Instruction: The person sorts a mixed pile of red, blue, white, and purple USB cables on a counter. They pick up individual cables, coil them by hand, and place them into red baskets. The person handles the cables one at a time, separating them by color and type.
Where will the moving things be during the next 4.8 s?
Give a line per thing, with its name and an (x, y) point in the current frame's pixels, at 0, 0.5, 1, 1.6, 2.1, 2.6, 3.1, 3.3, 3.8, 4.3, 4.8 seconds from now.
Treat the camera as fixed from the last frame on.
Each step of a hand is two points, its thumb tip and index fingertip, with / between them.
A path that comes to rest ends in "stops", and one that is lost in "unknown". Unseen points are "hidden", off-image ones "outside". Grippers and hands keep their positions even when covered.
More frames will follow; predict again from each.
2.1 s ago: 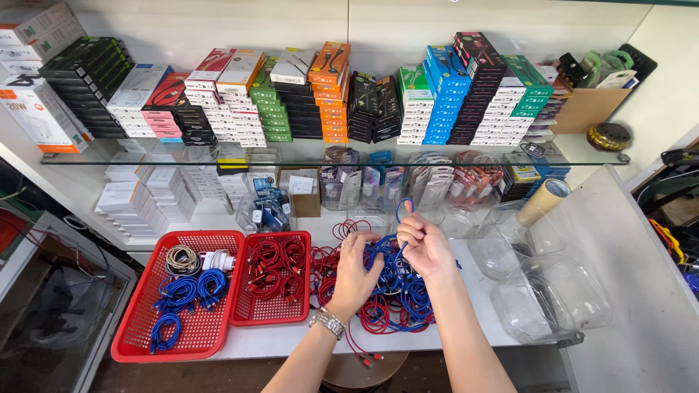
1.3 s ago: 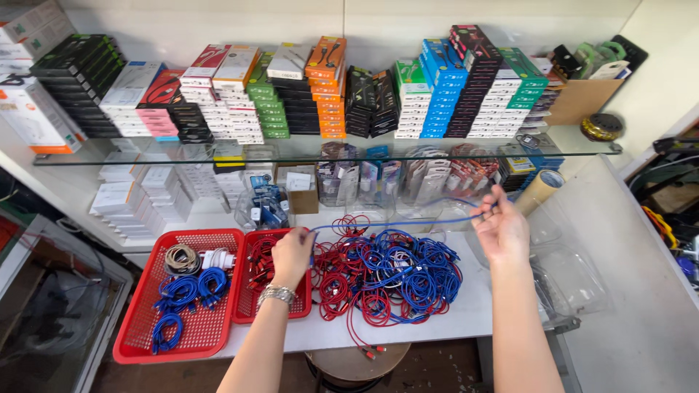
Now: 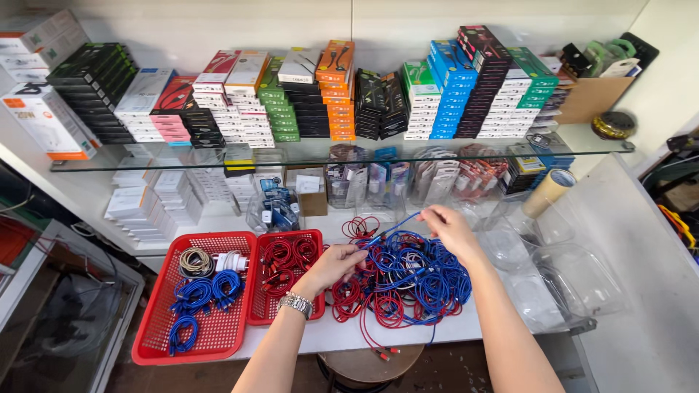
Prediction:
blue braided USB cable: (388, 230) (376, 220) (377, 247) (358, 213) (385, 225) (383, 239) (340, 203) (369, 237) (351, 195) (369, 234) (340, 238)
left hand: (365, 253)/(361, 268) (357, 223)/(368, 238) (366, 243)/(365, 253) (361, 213)/(373, 219) (368, 204)/(383, 208) (380, 226)/(385, 250) (361, 208)/(352, 204) (366, 246)/(357, 254) (363, 197)/(362, 195) (354, 216)/(361, 226) (342, 226)/(350, 231)
right hand: (425, 212)/(419, 220) (427, 207)/(421, 210) (392, 247)/(386, 252) (367, 271)/(359, 283) (402, 241)/(388, 250) (431, 221)/(424, 225) (374, 255)/(368, 261) (417, 226)/(411, 228) (360, 257)/(350, 261) (384, 243)/(381, 239) (348, 264)/(346, 255)

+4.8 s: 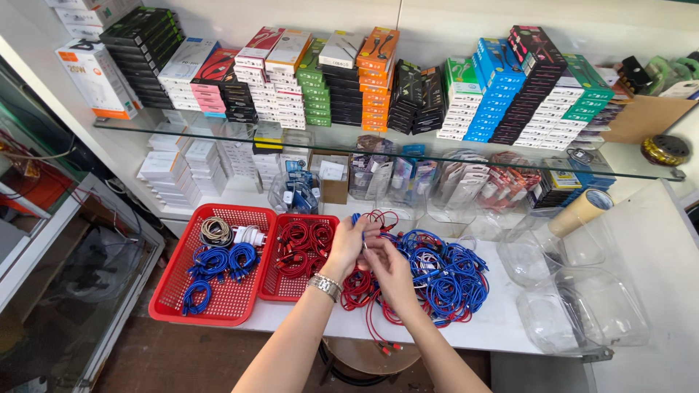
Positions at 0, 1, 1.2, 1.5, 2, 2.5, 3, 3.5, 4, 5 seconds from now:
blue braided USB cable: (359, 227) (362, 238) (362, 243) (358, 238) (372, 247) (360, 231) (367, 241) (311, 244) (213, 287) (200, 288)
left hand: (362, 216)/(370, 221) (356, 214)/(364, 222) (357, 215)/(364, 223) (356, 210)/(363, 220) (372, 217)/(379, 228) (362, 216)/(369, 219) (362, 223)/(365, 243) (308, 246)/(302, 242) (198, 288)/(185, 281) (295, 241)/(296, 240)
right hand: (366, 253)/(364, 245) (363, 252)/(372, 232) (362, 250)/(367, 239) (359, 249)/(372, 229) (379, 240)/(374, 234) (366, 259)/(366, 250) (360, 249)/(358, 235) (323, 239)/(324, 239) (234, 284)/(234, 277) (302, 239)/(301, 237)

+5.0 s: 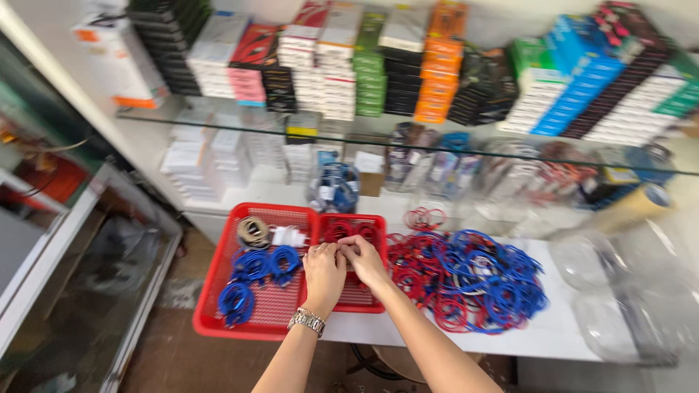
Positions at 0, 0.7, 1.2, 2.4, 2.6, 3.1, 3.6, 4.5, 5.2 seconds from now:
blue braided USB cable: hidden (477, 257) (542, 198) (447, 219) (442, 219) (467, 218) (457, 246) (496, 233) (527, 238)
left hand: (339, 252)/(339, 249) (466, 261)/(464, 255) (523, 205)/(526, 207) (446, 225)/(451, 228) (438, 220)/(447, 218) (448, 235)/(436, 223) (459, 217)/(466, 246) (498, 239)/(492, 237) (515, 283)/(497, 277)
right hand: (343, 246)/(340, 243) (498, 273)/(494, 265) (552, 229)/(550, 227) (496, 237)/(485, 231) (495, 251)/(483, 239) (550, 227)/(532, 225) (459, 282)/(451, 265) (521, 234)/(506, 233) (534, 225)/(527, 223)

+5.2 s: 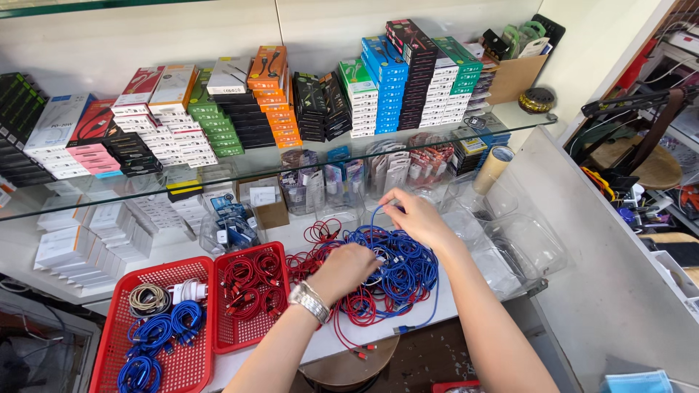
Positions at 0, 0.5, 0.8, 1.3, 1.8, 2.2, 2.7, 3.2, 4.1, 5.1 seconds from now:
blue braided USB cable: (384, 224) (377, 228) (365, 229) (356, 219) (357, 236) (343, 227) (341, 233) (359, 234) (336, 232) (336, 225)
left hand: (382, 264)/(370, 265) (336, 214)/(343, 216) (330, 215)/(342, 219) (304, 205)/(317, 207) (346, 225)/(356, 229) (288, 208)/(299, 210) (267, 209)/(279, 212) (350, 227)/(355, 241) (333, 236)/(340, 235) (324, 206)/(337, 199)
right hand: (387, 212)/(386, 212) (410, 258)/(405, 265) (416, 271)/(406, 270) (425, 251)/(415, 258) (375, 244)/(368, 245) (419, 256)/(415, 271) (439, 270)/(440, 287) (372, 233)/(368, 236) (358, 246)/(348, 255) (355, 282)/(341, 280)

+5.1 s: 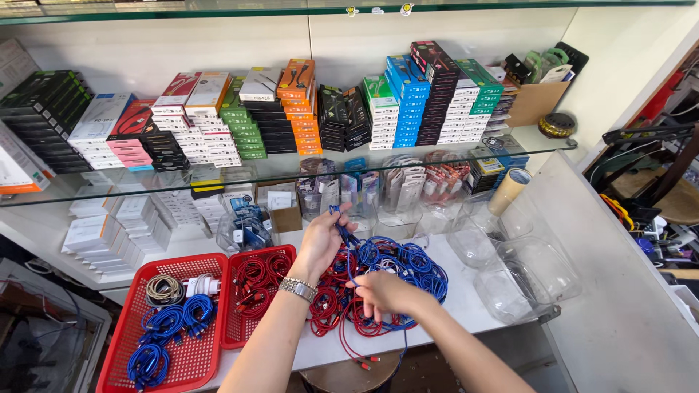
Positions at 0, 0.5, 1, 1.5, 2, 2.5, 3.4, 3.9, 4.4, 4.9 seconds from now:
blue braided USB cable: (345, 231) (360, 245) (348, 216) (364, 223) (358, 248) (323, 214) (342, 245) (355, 255) (303, 270) (213, 326)
left hand: (335, 212)/(349, 207) (355, 240)/(369, 243) (345, 209)/(359, 209) (349, 214)/(362, 221) (355, 243)/(352, 263) (341, 220)/(337, 225) (343, 239)/(350, 245) (348, 249)/(346, 247) (298, 265)/(290, 259) (195, 333)/(193, 327)
right hand: (361, 289)/(347, 286) (375, 230)/(372, 237) (364, 285)/(351, 290) (397, 252)/(387, 255) (410, 226)/(405, 232) (355, 269)/(352, 278) (351, 260)/(350, 250) (355, 259)/(359, 254) (318, 270)/(316, 263) (227, 318)/(225, 316)

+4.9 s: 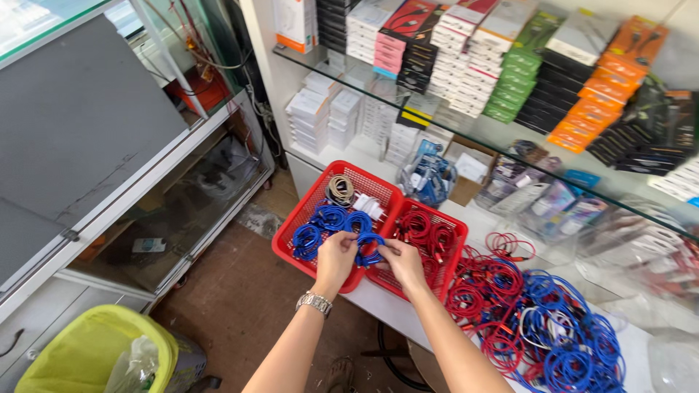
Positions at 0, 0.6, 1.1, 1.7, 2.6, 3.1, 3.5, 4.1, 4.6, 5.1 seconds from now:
blue braided USB cable: (369, 248) (332, 262) stops
red braided USB cable: hidden hidden hidden (497, 276) (552, 280) (554, 277) (525, 280) (566, 272) (591, 280) (572, 279)
left hand: (355, 244)/(354, 236) (320, 253)/(323, 252) (390, 232)/(391, 231) (483, 262)/(486, 261) (554, 292)/(553, 251) (509, 225)/(511, 232) (575, 240)/(580, 246) (554, 278)/(551, 238) (563, 249)/(580, 271) (500, 225)/(497, 222)
right hand: (380, 247)/(377, 243) (348, 260)/(347, 262) (400, 234)/(401, 229) (495, 304)/(496, 297) (591, 274)/(587, 256) (624, 298)/(613, 297) (511, 286)/(509, 278) (609, 258)/(583, 254) (648, 266)/(612, 253) (690, 284)/(663, 279)

